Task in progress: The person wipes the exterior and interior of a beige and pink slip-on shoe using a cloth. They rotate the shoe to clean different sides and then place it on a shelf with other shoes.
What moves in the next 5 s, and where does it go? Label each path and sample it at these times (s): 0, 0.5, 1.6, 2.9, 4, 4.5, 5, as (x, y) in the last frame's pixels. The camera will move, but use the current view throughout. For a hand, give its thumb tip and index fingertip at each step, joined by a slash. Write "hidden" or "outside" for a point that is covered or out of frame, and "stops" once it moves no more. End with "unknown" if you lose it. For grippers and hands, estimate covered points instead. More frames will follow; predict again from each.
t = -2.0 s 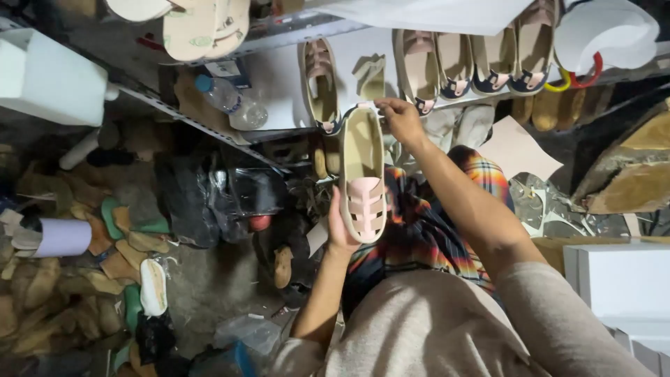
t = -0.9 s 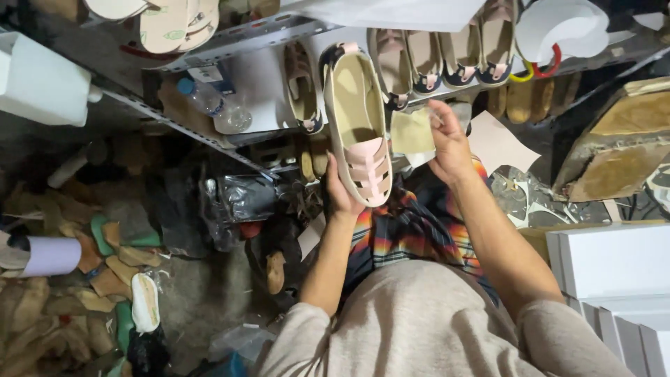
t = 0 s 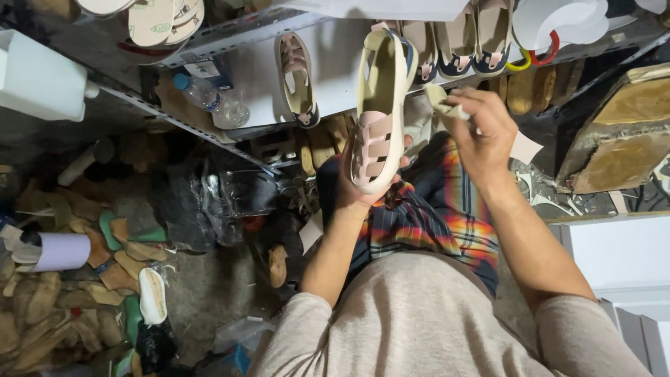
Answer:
beige and pink slip-on shoe: (379, 111) (383, 122) (387, 114) (372, 89) (412, 129) (418, 134) (421, 144)
small pale yellow cloth: (442, 103) (403, 141) (413, 119) (416, 148) (422, 140) (429, 109) (451, 99)
left hand: (352, 133)/(391, 127) (348, 150)/(396, 145) (354, 139)/(398, 129) (369, 106)/(370, 109) (391, 153)/(389, 128) (399, 161)/(395, 134) (404, 174)/(398, 144)
right hand: (448, 109)/(447, 101) (414, 170)/(395, 155) (423, 139)/(407, 130) (410, 172)/(397, 155) (413, 159)/(405, 149) (429, 132)/(423, 120) (434, 119)/(423, 117)

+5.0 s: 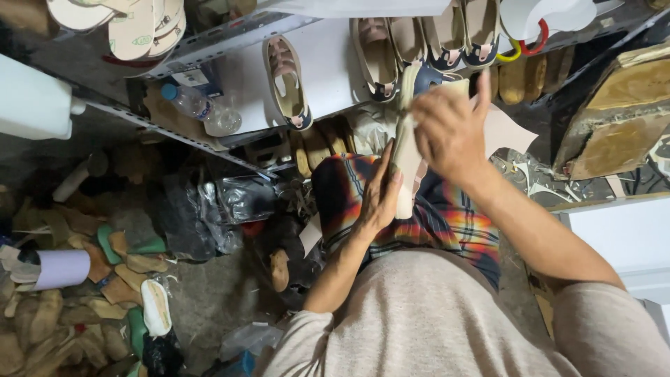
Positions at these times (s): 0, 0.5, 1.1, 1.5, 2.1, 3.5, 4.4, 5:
beige and pink slip-on shoe: (412, 141) (416, 151) (417, 153) (421, 155) (414, 163) (408, 169) stops
small pale yellow cloth: (440, 94) (427, 94) (449, 90) (454, 88) (443, 102) (440, 120) (438, 122) (445, 104)
left hand: (396, 172)/(390, 142) (397, 180)/(392, 152) (396, 183)/(393, 154) (389, 192)/(389, 160) (381, 194)/(387, 162) (373, 201)/(382, 170) (372, 200)/(382, 172) (367, 205)/(377, 177)
right hand: (423, 116)/(412, 114) (444, 103)/(427, 99) (450, 111)/(431, 118) (461, 96)/(455, 87) (458, 110)/(447, 107) (450, 130)/(441, 128) (451, 133)/(440, 133) (463, 113)/(452, 111)

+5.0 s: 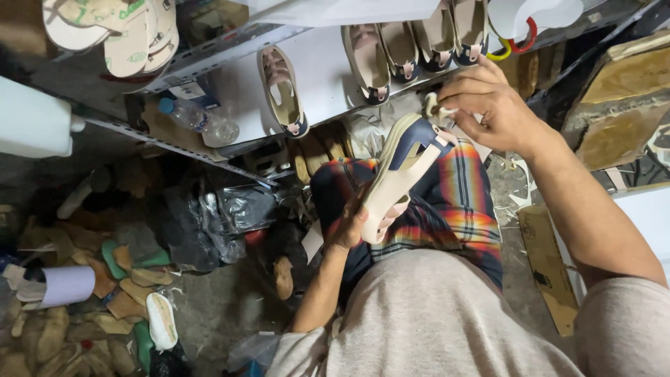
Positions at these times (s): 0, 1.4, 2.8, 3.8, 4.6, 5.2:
beige and pink slip-on shoe: (401, 176) (372, 163) (358, 131) (372, 134) (376, 141) (368, 143)
small pale yellow cloth: (435, 107) (406, 94) (362, 179) (397, 128) (396, 120) (410, 104)
left hand: (364, 209)/(373, 181) (356, 176)/(383, 192) (378, 179)/(355, 156) (333, 158)/(380, 149) (343, 161)/(376, 155) (337, 163)/(373, 157)
right hand: (453, 115)/(442, 113) (420, 99)/(405, 96) (375, 196)/(364, 190) (405, 142)/(395, 134) (407, 136)/(395, 131) (421, 111)/(410, 104)

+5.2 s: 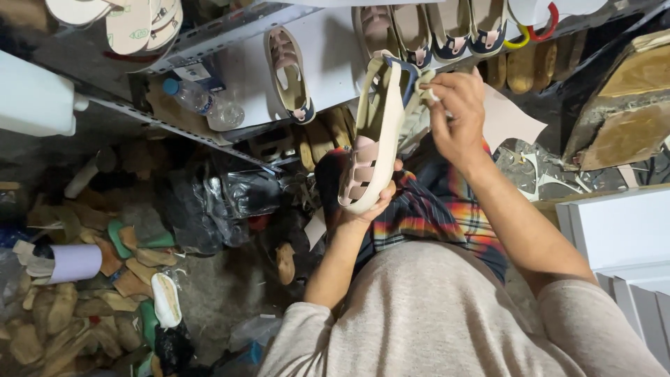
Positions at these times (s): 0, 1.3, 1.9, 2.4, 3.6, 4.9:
beige and pink slip-on shoe: (377, 132) (379, 132) (375, 126) (376, 114) (371, 105) (381, 105)
small pale yellow cloth: (423, 92) (424, 83) (416, 99) (408, 126) (402, 135) (401, 117)
left hand: (344, 152)/(381, 146) (359, 158)/(387, 155) (344, 146)/(387, 142) (346, 128)/(383, 123) (356, 137)/(354, 121) (343, 126)/(376, 121)
right hand: (434, 101)/(423, 92) (437, 86)/(425, 79) (422, 106)/(413, 104) (417, 136)/(409, 132) (407, 153)/(396, 145) (406, 145)/(392, 137)

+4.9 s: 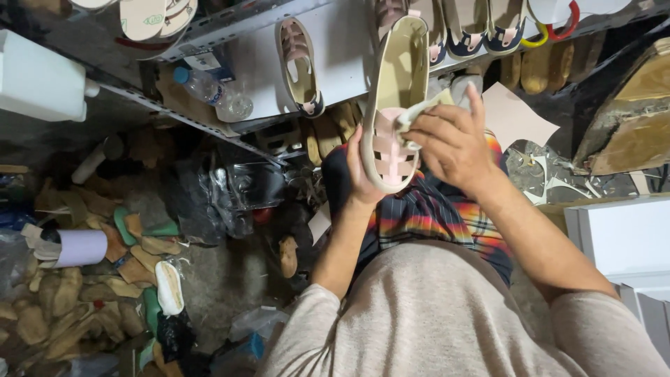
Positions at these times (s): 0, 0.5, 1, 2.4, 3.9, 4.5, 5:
beige and pink slip-on shoe: (396, 103) (387, 100) (384, 93) (374, 91) (385, 95) (385, 89) (392, 92)
small pale yellow cloth: (417, 115) (417, 145) (406, 153) (406, 114) (422, 105) (397, 132) (410, 141)
left hand: (356, 122)/(390, 118) (354, 118)/(394, 113) (353, 115)/(370, 104) (358, 121)/(366, 103) (355, 118)/(388, 109) (357, 112)/(379, 115) (360, 108)/(395, 102)
right hand: (420, 144)/(406, 135) (425, 153)/(414, 144) (416, 168)/(402, 161) (420, 127)/(406, 119) (425, 127)/(412, 115) (407, 152)/(395, 142) (421, 157)/(405, 149)

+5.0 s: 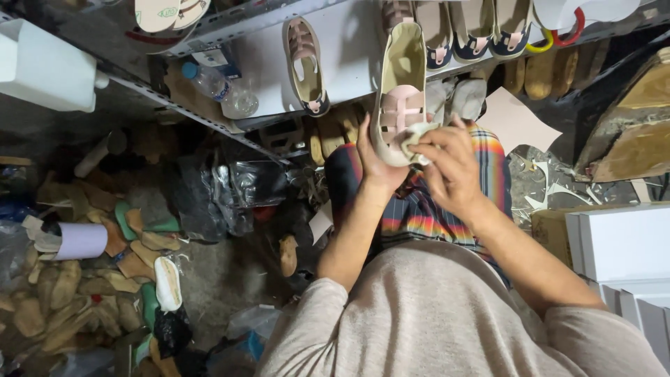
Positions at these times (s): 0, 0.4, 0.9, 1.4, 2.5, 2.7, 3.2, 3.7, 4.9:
beige and pink slip-on shoe: (400, 94) (393, 95) (381, 93) (366, 81) (390, 94) (388, 94) (384, 94) (378, 101) (396, 132)
small pale yellow cloth: (417, 142) (415, 151) (422, 151) (407, 144) (421, 133) (422, 129) (416, 136) (430, 154) (436, 124)
left hand: (367, 109)/(402, 104) (365, 107)/(394, 100) (360, 100)/(370, 96) (368, 100)/(359, 98) (354, 111)/(400, 99) (350, 108)/(399, 97) (351, 113)/(395, 104) (353, 137)/(388, 118) (388, 152)/(422, 149)
right hand: (427, 158)/(411, 150) (422, 159)/(412, 148) (425, 158)/(422, 149) (413, 153)/(411, 145) (422, 158)/(413, 150) (426, 152)/(417, 140) (426, 154)/(417, 144) (433, 138)/(432, 125) (435, 100)/(439, 97)

